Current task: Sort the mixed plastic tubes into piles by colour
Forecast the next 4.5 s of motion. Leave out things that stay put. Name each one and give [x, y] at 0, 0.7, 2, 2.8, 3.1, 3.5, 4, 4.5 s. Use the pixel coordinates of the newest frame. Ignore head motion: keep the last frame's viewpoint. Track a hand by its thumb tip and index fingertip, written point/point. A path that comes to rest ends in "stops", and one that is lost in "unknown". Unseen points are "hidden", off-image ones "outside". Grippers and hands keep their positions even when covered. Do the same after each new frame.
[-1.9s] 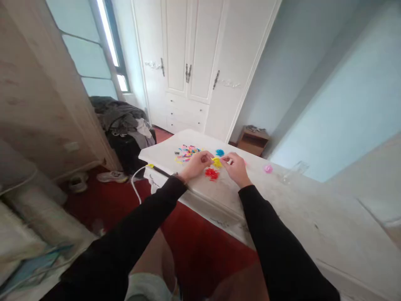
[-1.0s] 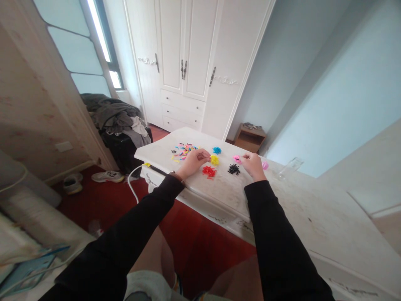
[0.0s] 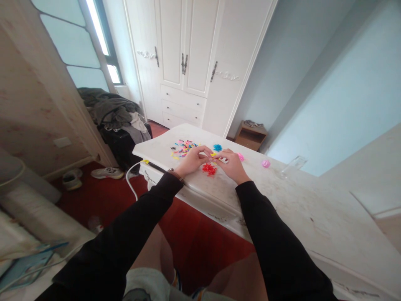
red plastic tube: hidden hidden [213, 154] [213, 157] [214, 157] [218, 152] [224, 151] [214, 154]
right hand: [213, 159]/[212, 161] [219, 157]/[218, 159] [218, 157]/[218, 156] [218, 157]/[218, 159] [218, 158]/[218, 159] [228, 152]/[228, 154] [240, 148]/[239, 149] [220, 156]/[219, 156]

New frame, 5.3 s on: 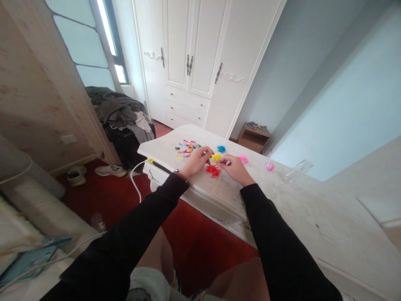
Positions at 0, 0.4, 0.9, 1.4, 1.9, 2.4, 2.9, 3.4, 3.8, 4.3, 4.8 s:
blue plastic tube: hidden hidden hidden hidden hidden hidden [209, 153] [214, 160] [213, 159] [215, 160] [223, 151]
left hand: [213, 153]/[213, 157] [212, 153]/[213, 156] [175, 147]/[176, 146] [179, 148]/[177, 148] [183, 142]/[183, 143] [180, 143]/[179, 144] [207, 152]/[206, 154] [212, 160]/[212, 162] [210, 158]/[213, 155] [211, 161]/[211, 160] [204, 154]/[205, 155]
right hand: [218, 164]/[217, 165] [220, 162]/[219, 165] [221, 162]/[220, 166] [220, 162]/[220, 166] [221, 164]/[220, 167] [221, 165]/[219, 167] [221, 161]/[220, 160] [217, 162]/[215, 164] [219, 160]/[219, 162] [219, 160]/[219, 162] [238, 151]/[237, 153]

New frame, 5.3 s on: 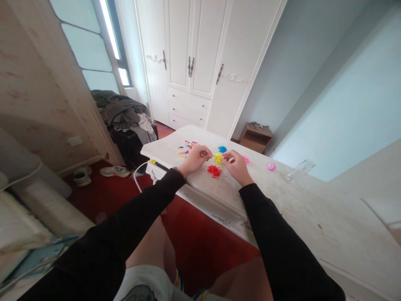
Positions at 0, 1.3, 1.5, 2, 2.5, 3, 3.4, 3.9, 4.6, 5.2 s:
blue plastic tube: [218, 156] [218, 158] [218, 157] [218, 157] [218, 158] [218, 158] [218, 157] [223, 156] [225, 148] hidden
right hand: [221, 159]/[222, 157] [222, 159]/[220, 161] [223, 158]/[221, 160] [222, 158]/[220, 160] [221, 160]/[221, 159] [220, 158]/[221, 161] [220, 159]/[221, 161] [223, 158]/[223, 160] [226, 149]/[225, 150] [214, 155]/[211, 155]

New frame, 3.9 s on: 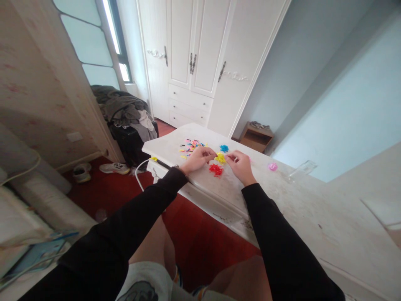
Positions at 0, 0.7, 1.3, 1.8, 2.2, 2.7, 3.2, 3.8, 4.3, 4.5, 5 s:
left hand: [217, 157]/[217, 159] [218, 157]/[212, 158] [216, 151]/[212, 153] stops
right hand: [226, 156]/[225, 159] [228, 147]/[227, 148] [216, 153]/[213, 153] [216, 153]/[215, 154] stops

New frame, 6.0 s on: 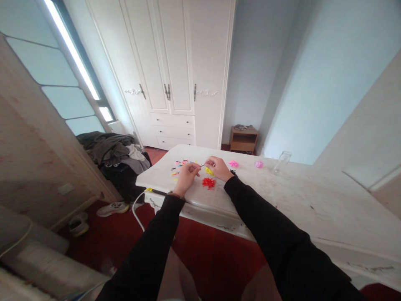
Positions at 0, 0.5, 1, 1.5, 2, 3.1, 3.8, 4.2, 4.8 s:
right hand: [206, 165]/[206, 166] [206, 165]/[206, 167] [215, 157]/[214, 159] [211, 161]/[211, 163] [209, 163]/[208, 164] [205, 168]/[205, 169] [216, 157]/[216, 159] [215, 158]/[215, 161] [215, 159]/[215, 163]

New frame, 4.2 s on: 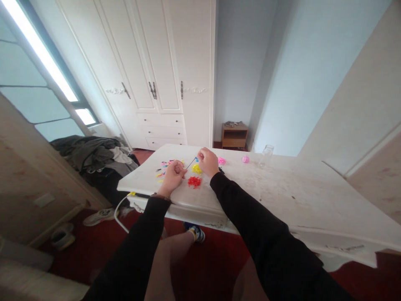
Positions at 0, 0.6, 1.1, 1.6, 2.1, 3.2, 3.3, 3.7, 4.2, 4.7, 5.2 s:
black plastic tube: [191, 164] [189, 165] [206, 151] [222, 155] [218, 166] hidden hidden hidden hidden hidden hidden
left hand: [186, 171]/[182, 169] [185, 171]/[181, 169] [183, 172]/[182, 170] [185, 171]/[183, 171] [185, 171]/[185, 169] [159, 165]/[160, 166] [159, 164]/[159, 165] [160, 163]/[160, 164] [161, 165]/[161, 166] stops
right hand: [199, 157]/[199, 160] [198, 157]/[199, 162] [210, 152]/[209, 157] [223, 157]/[225, 158] [218, 166]/[220, 167] [218, 162]/[218, 161] [218, 162]/[218, 161] [219, 162]/[219, 162] stops

